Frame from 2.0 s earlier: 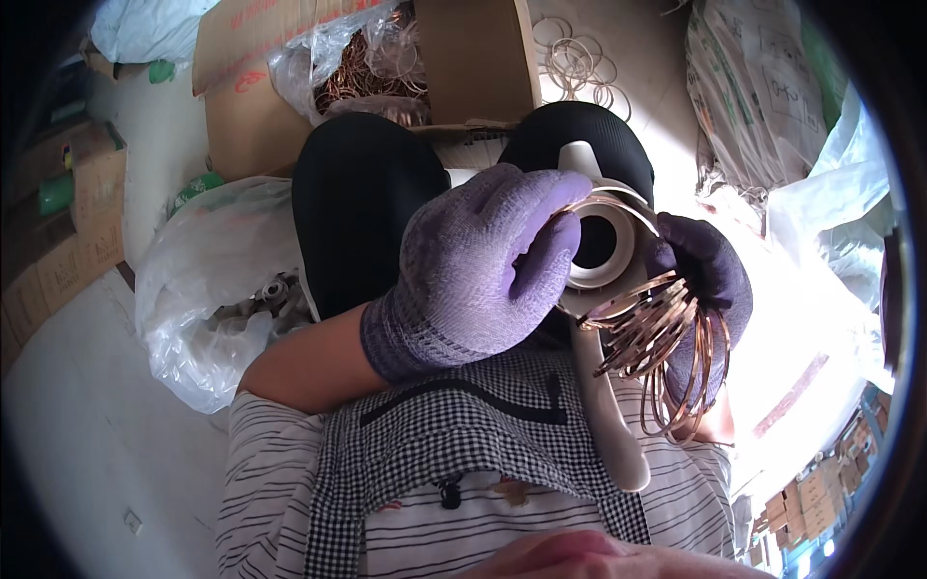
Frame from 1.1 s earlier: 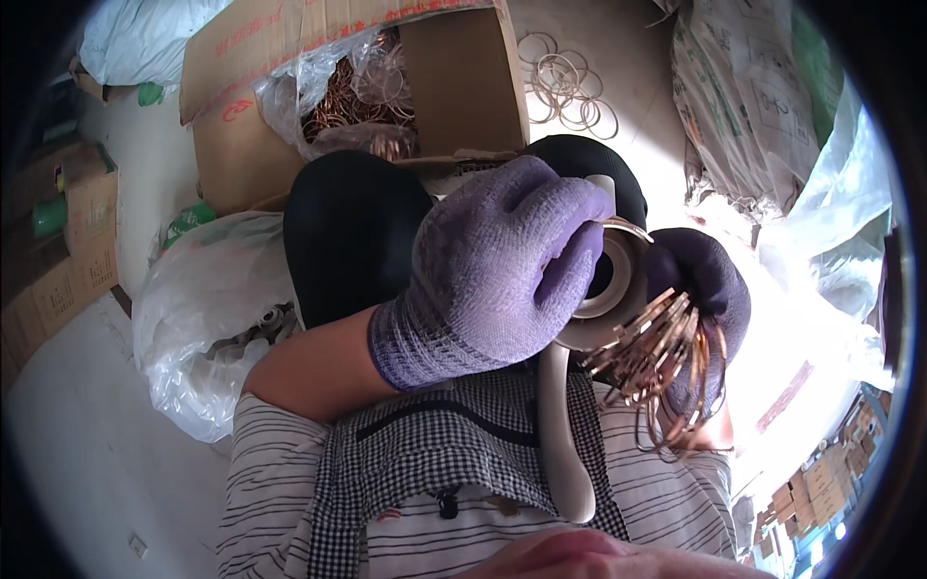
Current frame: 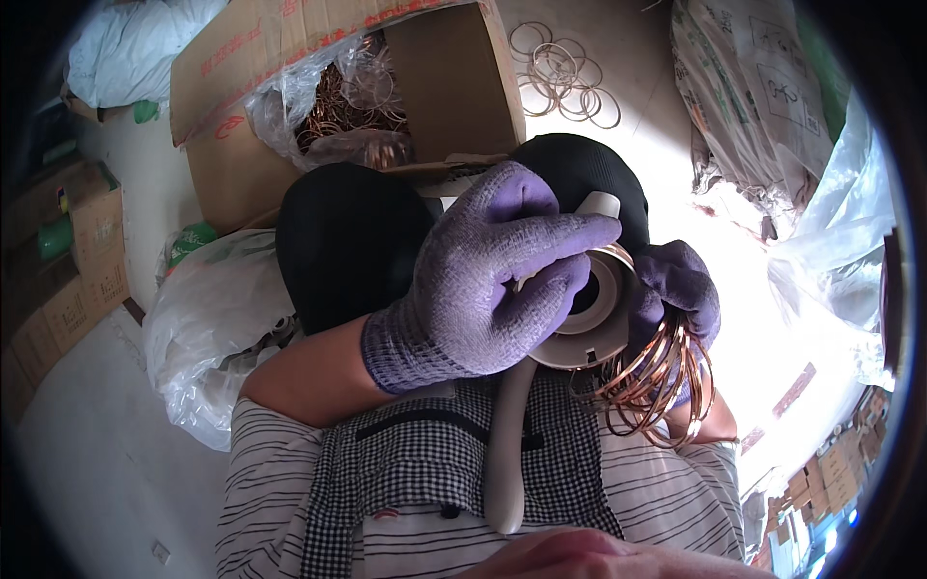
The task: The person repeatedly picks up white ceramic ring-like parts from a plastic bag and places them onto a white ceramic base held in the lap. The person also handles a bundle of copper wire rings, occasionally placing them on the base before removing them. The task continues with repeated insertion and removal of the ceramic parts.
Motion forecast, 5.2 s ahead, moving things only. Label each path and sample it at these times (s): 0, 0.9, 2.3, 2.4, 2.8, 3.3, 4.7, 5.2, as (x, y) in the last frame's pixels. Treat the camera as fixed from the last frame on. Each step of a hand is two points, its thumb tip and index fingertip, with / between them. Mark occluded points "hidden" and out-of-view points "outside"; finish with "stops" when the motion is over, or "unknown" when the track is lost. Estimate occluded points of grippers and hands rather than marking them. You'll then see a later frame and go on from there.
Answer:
white plastic jug top with handle and spout: (582, 305) (565, 295) (594, 367) (611, 369) hidden hidden hidden hidden
bundle of copper rings: (656, 376) (626, 374) (660, 451) (657, 443) hidden (853, 366) (674, 269) (601, 263)
single copper ring: (584, 289) (565, 287) (609, 362) (624, 357) hidden hidden hidden hidden
white plastic jug top with handle and spout: hidden hidden hidden hidden hidden hidden (315, 343) (401, 379)
white plastic jug top with handle and spout: hidden hidden hidden hidden hidden hidden (265, 341) (358, 394)
left hand: (565, 264)/(613, 225) (534, 360)/(579, 214) (555, 379)/(590, 271) (580, 384)/(611, 280) (511, 278)/(536, 200) (330, 289)/(310, 268) (320, 379)/(310, 364) (355, 429)/(332, 387)
right hand: (617, 286)/(625, 267) (593, 332)/(619, 233) (646, 384)/(683, 340) (649, 395)/(677, 324) unknown

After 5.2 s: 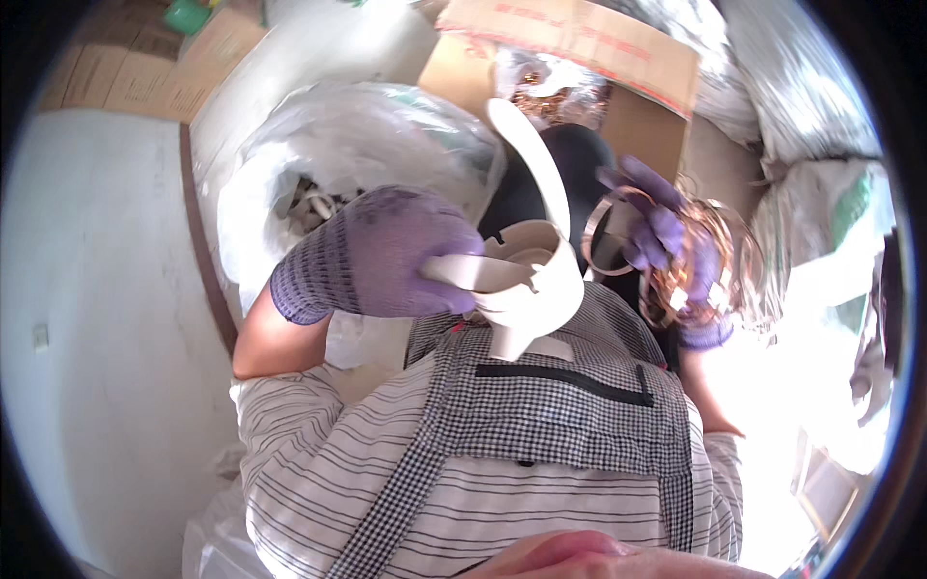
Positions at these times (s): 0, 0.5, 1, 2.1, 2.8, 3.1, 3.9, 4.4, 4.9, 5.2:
bundle of copper rings: (705, 263) (762, 328) (798, 321) (738, 423) (718, 364) (721, 370) (757, 414) (735, 385) (733, 367) (737, 378)
white plastic jug top with handle and spout: (530, 287) (666, 327) (694, 325) (662, 253) (692, 282) (674, 303) stops
white plastic jug top with handle and spout: (485, 278) (578, 267) (569, 311) stops
single copper ring: hidden hidden hidden hidden hidden (705, 304) (708, 321) (712, 296) (713, 324) (698, 282)
left hand: (457, 309)/(466, 258) (586, 290)/(645, 259) (586, 184)/(615, 149) (651, 233)/(663, 202) (680, 268)/(719, 218) (703, 287)/(711, 284) (680, 267)/(696, 286) (682, 268)/(708, 269) (683, 274)/(688, 303) (667, 278)/(678, 269)
right hand: (668, 208)/(626, 167) (744, 234)/(740, 190) (787, 223)/(784, 175) (772, 385)/(768, 343) (730, 304)/(725, 269) (736, 298)/(727, 263) (794, 377)/(803, 356) (746, 339)/(738, 302) (725, 301)/(743, 259) (736, 291)/(723, 296)

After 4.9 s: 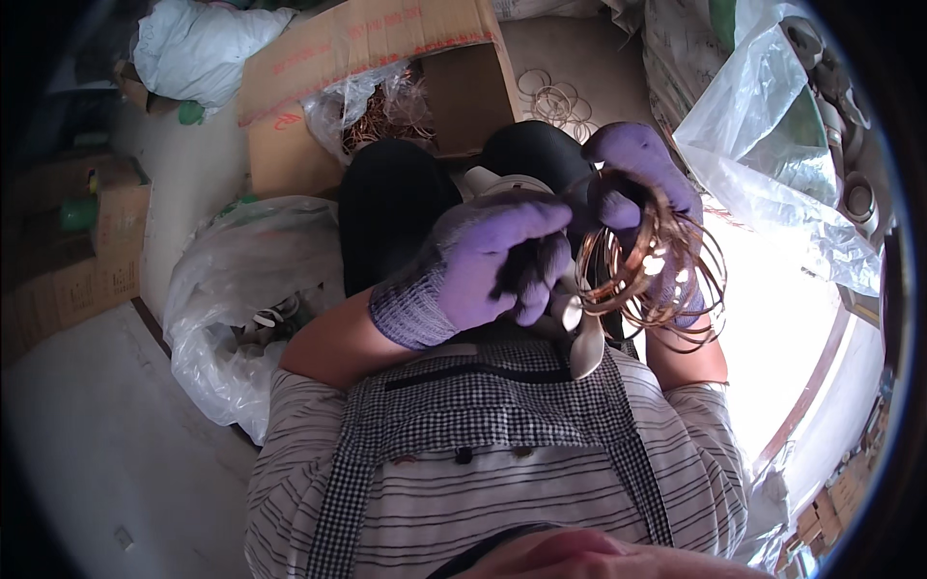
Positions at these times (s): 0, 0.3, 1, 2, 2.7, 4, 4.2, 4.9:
bundle of copper rings: (652, 272) (672, 278) (667, 292) (647, 297) (651, 293) (640, 310) (629, 299) (634, 312)
white plastic jug top with handle and spout: (519, 214) (519, 214) (571, 221) (567, 221) (567, 213) (556, 220) (547, 204) (543, 219)
single copper ring: (597, 239) (559, 203) (588, 212) (582, 226) (581, 217) (570, 229) (562, 209) (560, 231)
left hand: (540, 206)/(569, 229) (523, 221)/(545, 198) (545, 259)/(581, 165) (545, 221)/(560, 158) (546, 226)/(556, 158) (531, 234)/(543, 173) (518, 207)/(536, 153) (514, 227)/(534, 174)
right hand: (594, 207)/(595, 145) (608, 185)/(604, 197) (622, 215)/(623, 225) (609, 214)/(612, 198) (613, 205)/(616, 201) (597, 255)/(608, 191) (585, 239)/(600, 176) (587, 276)/(608, 193)

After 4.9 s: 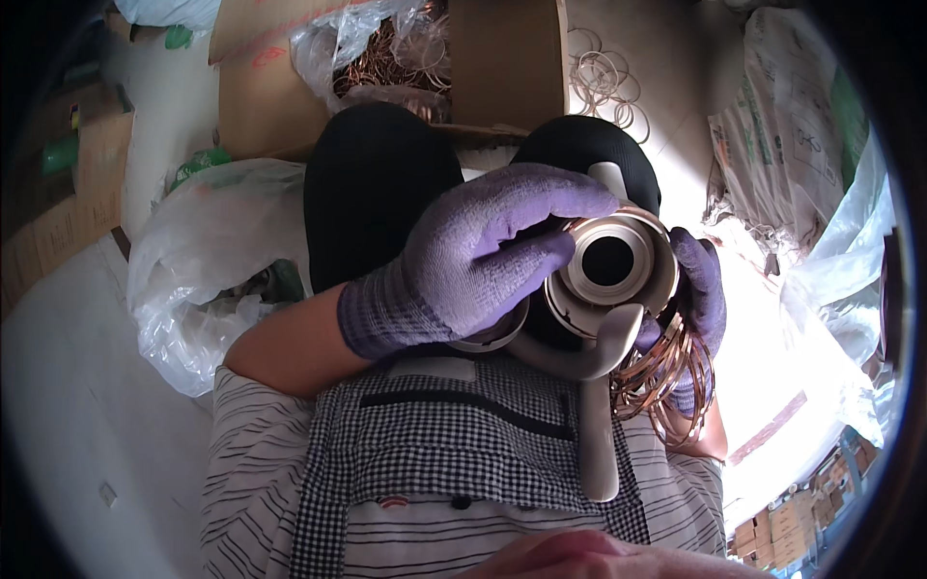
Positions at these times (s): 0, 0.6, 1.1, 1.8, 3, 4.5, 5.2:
bundle of copper rings: (662, 376) (676, 351) (674, 355) (682, 347) (672, 311) (861, 292) (762, 365)
white plastic jug top with handle and spout: (610, 271) (625, 249) (623, 251) (622, 250) (607, 232) hidden hidden
white plastic jug top with handle and spout: (485, 320) (485, 320) (485, 320) (485, 320) (485, 320) (504, 277) (596, 254)
single copper ring: (611, 269) (626, 249) (623, 253) (621, 247) (608, 232) hidden hidden
left hand: (560, 253)/(605, 200) (583, 309)/(635, 181) (575, 303)/(608, 186) (572, 308)/(600, 189) (555, 272)/(591, 169) (533, 273)/(559, 196) (607, 226)/(649, 227)
right hand: (625, 324)/(667, 230) (659, 259)/(670, 203) (658, 287)/(675, 206) (632, 305)/(666, 209) (619, 284)/(651, 185) unknown

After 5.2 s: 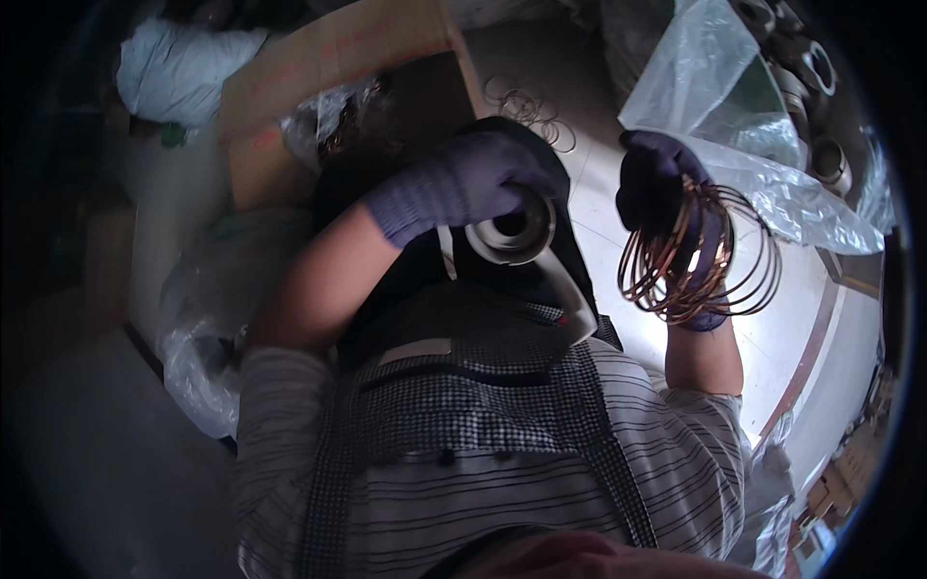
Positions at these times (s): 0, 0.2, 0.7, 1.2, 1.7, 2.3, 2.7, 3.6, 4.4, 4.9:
bundle of copper rings: (695, 250) (640, 259) (628, 245) (616, 276) (675, 256) (656, 272) (654, 276) (660, 283) (589, 277) (597, 277)
single copper ring: hidden hidden hidden (540, 211) (534, 223) (538, 213) (533, 201) (570, 247) (521, 216) (516, 215)
left hand: (518, 202)/(552, 189) (529, 201)/(556, 192) (547, 228)/(561, 195) (497, 180)/(520, 203) (466, 178)/(500, 193) (471, 197)/(500, 194) (451, 183)/(488, 199) (471, 235)/(471, 136) (484, 201)/(482, 174) (475, 202)/(484, 158)
right hand: (662, 162)/(625, 136) (595, 194)/(572, 172) (594, 173)/(571, 147) (618, 189)/(599, 135) (665, 185)/(641, 146) (619, 204)/(581, 196) (616, 209)/(579, 204) (588, 202)/(567, 205) (549, 200)/(552, 168) (542, 211)/(550, 171)

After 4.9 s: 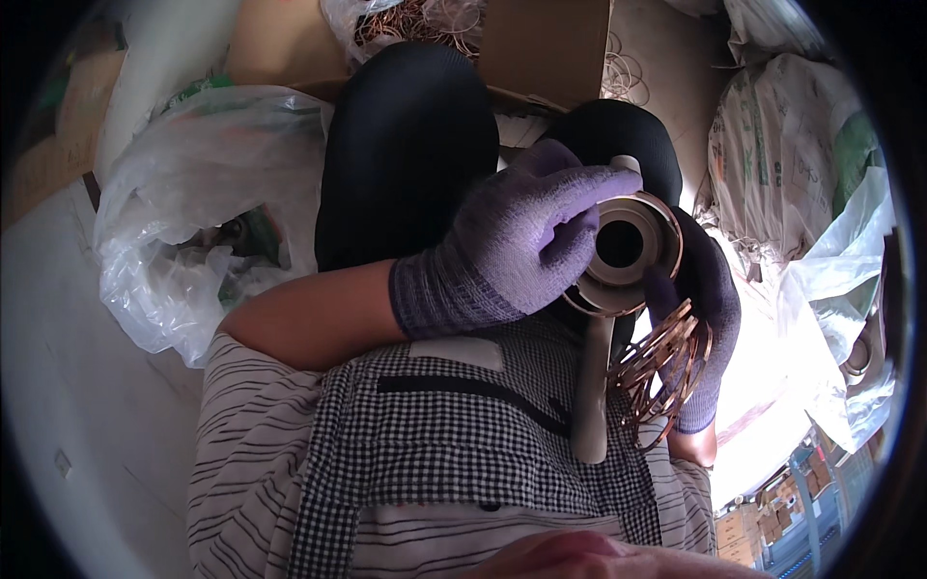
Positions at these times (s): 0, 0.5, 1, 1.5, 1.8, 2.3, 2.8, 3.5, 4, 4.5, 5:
bundle of copper rings: (663, 369) (664, 362) (665, 349) (668, 313) (677, 349) (731, 403) (864, 325) (765, 281) (765, 284) (726, 276) (700, 379)
white plastic jug top with handle and spout: (620, 250) (621, 252) (620, 245) (620, 232) (623, 238) (783, 347) hidden hidden hidden hidden hidden
single copper ring: (620, 253) (630, 255) (621, 251) (617, 228) (610, 235) hidden hidden hidden hidden hidden hidden
white plastic jug top with handle and spout: hidden hidden hidden hidden hidden hidden hidden hidden hidden (291, 230) (642, 240)
left hand: (583, 212)/(630, 172) (580, 227)/(632, 182) (584, 277)/(636, 181) (561, 260)/(621, 163) (581, 274)/(608, 156) (617, 282)/(634, 231) (508, 239)/(556, 171) (296, 194)/(293, 192) (287, 194)/(276, 197) (236, 224)/(251, 184) (644, 204)/(652, 158)
right hand: (647, 264)/(671, 217) (658, 265)/(676, 221) (656, 280)/(674, 217) (631, 280)/(660, 206) (635, 297)/(676, 194) (762, 338)/(813, 302) unknown

